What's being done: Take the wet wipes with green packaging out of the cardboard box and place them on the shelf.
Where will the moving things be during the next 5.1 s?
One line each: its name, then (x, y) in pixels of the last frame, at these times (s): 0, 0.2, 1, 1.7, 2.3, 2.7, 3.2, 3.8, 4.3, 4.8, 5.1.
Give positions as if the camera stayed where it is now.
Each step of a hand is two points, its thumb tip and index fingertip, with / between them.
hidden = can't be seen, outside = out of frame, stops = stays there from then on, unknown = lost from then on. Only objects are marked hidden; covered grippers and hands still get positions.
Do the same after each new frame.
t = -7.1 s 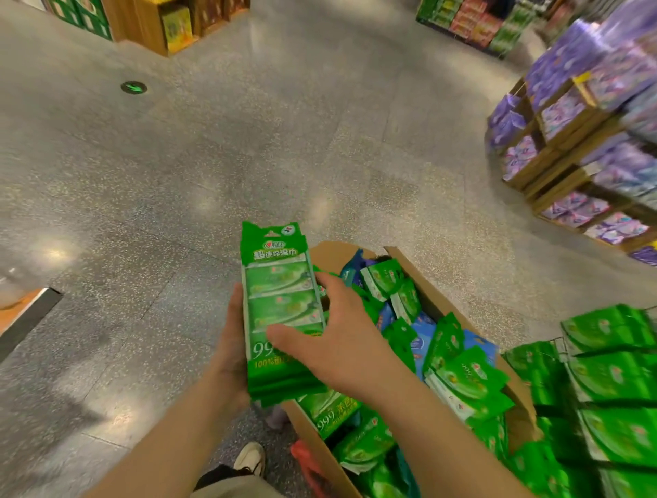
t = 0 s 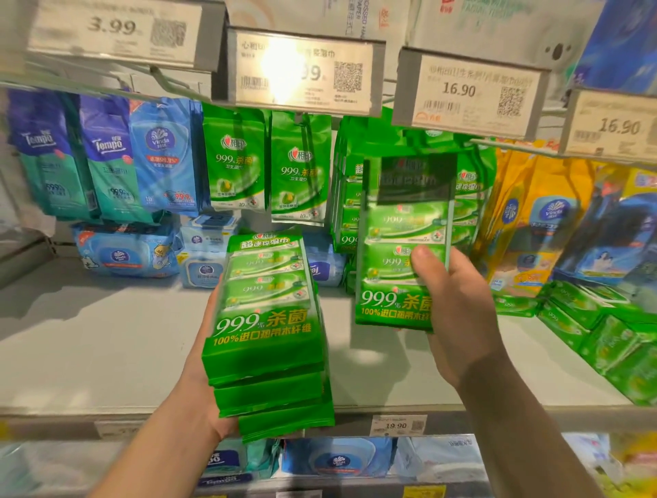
large green wet wipes pack: hidden (278, 405) (268, 399) (300, 411) (296, 420) hidden hidden hidden (284, 412) (300, 431) (301, 334)
large green wet wipes pack: hidden (261, 391) (249, 379) (264, 351) (287, 328) (292, 332) (289, 317) (266, 312) (262, 325) (289, 332) (339, 360)
large green wet wipes pack: hidden (257, 305) (249, 302) (318, 319) (400, 279) (456, 244) (422, 246) (392, 221) (386, 212) (382, 205) (382, 205)
large green wet wipes pack: (404, 241) (393, 231) (376, 205) (365, 191) (365, 191) (365, 191) (365, 191) hidden hidden hidden hidden
right hand: (413, 252)/(403, 249) (392, 280)/(387, 283) (381, 255)/(377, 268) (324, 302)/(310, 323) (425, 299)/(407, 282) (460, 293)/(459, 259) (426, 272)/(427, 253) (403, 253)/(390, 261) (393, 246)/(384, 263) (335, 315)/(334, 349) (346, 344)/(348, 362)

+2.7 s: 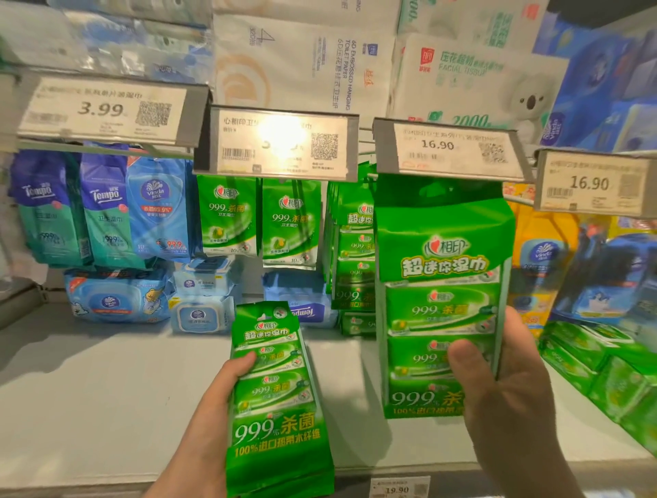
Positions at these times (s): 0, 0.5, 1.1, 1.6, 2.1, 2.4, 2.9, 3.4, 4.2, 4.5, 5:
large green wet wipes pack: hidden hidden hidden (265, 483) outside (288, 389) (339, 431) (311, 408) (301, 413) (295, 410) (301, 405)
large green wet wipes pack: (275, 395) (263, 387) (240, 377) (236, 389) (257, 400) (318, 427) (463, 430) hidden (563, 332) (527, 306) (483, 284)
large green wet wipes pack: (441, 298) (410, 296) (380, 268) (374, 258) (371, 250) stops
left hand: (265, 355)/(280, 368) (290, 350)/(287, 367) (236, 321)/(258, 374) (213, 336)/(271, 359) (267, 354)/(307, 380) (315, 368)/(353, 392) (349, 411)/(354, 411) (316, 381)/(325, 382) (297, 375)/(299, 382) (297, 372)/(300, 379) (308, 377)/(319, 376)
right hand: (450, 347)/(448, 309) (417, 320)/(417, 300) (393, 301)/(382, 307) (384, 291)/(376, 307) (324, 369)/(326, 403) (337, 399)/(342, 417) (451, 410)/(440, 405) (518, 374)/(521, 350) (517, 328)/(495, 317) (501, 319)/(479, 322) (475, 294)/(458, 305)

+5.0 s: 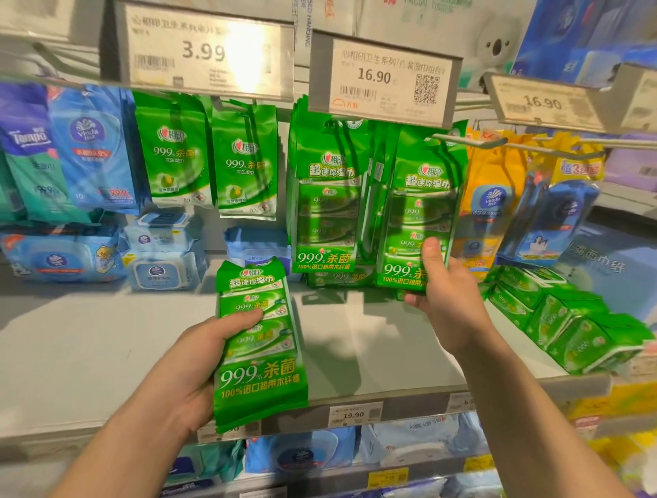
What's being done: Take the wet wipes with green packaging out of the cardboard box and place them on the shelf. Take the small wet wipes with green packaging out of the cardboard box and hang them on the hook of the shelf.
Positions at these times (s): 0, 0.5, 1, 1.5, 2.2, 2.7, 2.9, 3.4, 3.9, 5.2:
large green wet wipes pack: (259, 344) (234, 332) (336, 277) (371, 236) (349, 222) (343, 212) (340, 214) (335, 200) (335, 200) hidden
left hand: (266, 319)/(279, 320) (240, 304)/(256, 289) (339, 275)/(331, 235) (346, 223)/(365, 188) (325, 285)/(330, 270) (321, 264)/(328, 261) (319, 270)/(322, 270) (300, 354)/(273, 323) outside unknown
right hand: (429, 238)/(413, 251) (415, 276)/(430, 268) (342, 325)/(331, 294) (367, 267)/(362, 259) (359, 282)/(348, 278) (351, 260)/(336, 268) (350, 261)/(334, 280) (349, 322)/(339, 329) (164, 459)/(158, 479) unknown

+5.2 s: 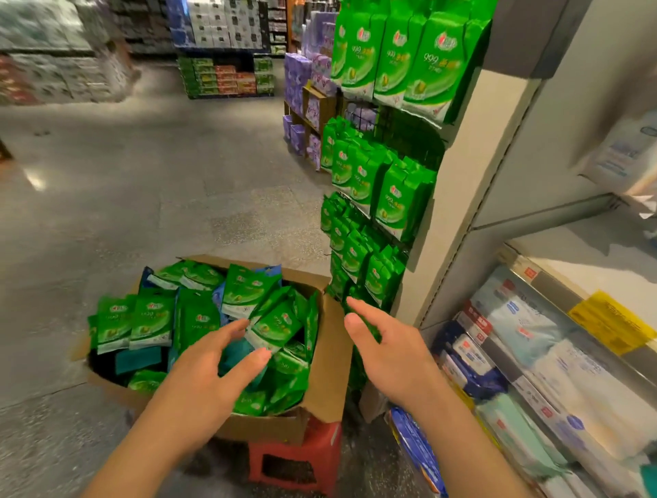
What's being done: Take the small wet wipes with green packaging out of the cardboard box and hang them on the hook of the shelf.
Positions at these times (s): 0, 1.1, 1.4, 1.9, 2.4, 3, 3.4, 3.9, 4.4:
stack of small green wet wipes packets: hidden (178, 354) (173, 357) (156, 332) (106, 340) (82, 333) (64, 333) (81, 343) (64, 326)
small green wet wipes packet: hidden (148, 293) (148, 293) (148, 293) (175, 320) (68, 309) (50, 320) (68, 332) hidden
small green wet wipes packet: hidden (177, 300) (177, 300) (177, 300) (177, 300) (177, 300) (183, 312) (114, 305) (86, 317)
left hand: (261, 350)/(255, 312) (144, 311)/(148, 312) (166, 329)/(172, 329) (167, 340)/(172, 335) (113, 340)/(123, 336) (94, 308)/(130, 315) (57, 321)/(103, 328) (90, 333)/(115, 332) (54, 306)/(106, 310)
right hand: (351, 312)/(347, 290) (198, 324)/(208, 307) (200, 361)/(205, 336) (165, 324)/(168, 310) (170, 343)/(203, 328) (75, 330)/(104, 310) (163, 323)/(192, 320) (106, 320)/(124, 297) (74, 320)/(90, 314)

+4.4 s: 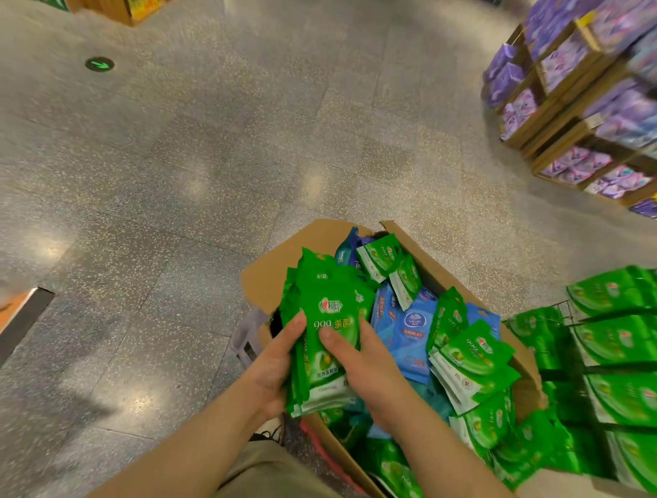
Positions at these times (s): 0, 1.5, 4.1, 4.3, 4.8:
stack of small green wet wipes packets: (320, 354) (254, 331) hidden hidden hidden
left hand: (321, 320)/(345, 321) (263, 316)/(276, 308) unknown
right hand: (318, 329)/(325, 313) (247, 339)/(273, 299) unknown

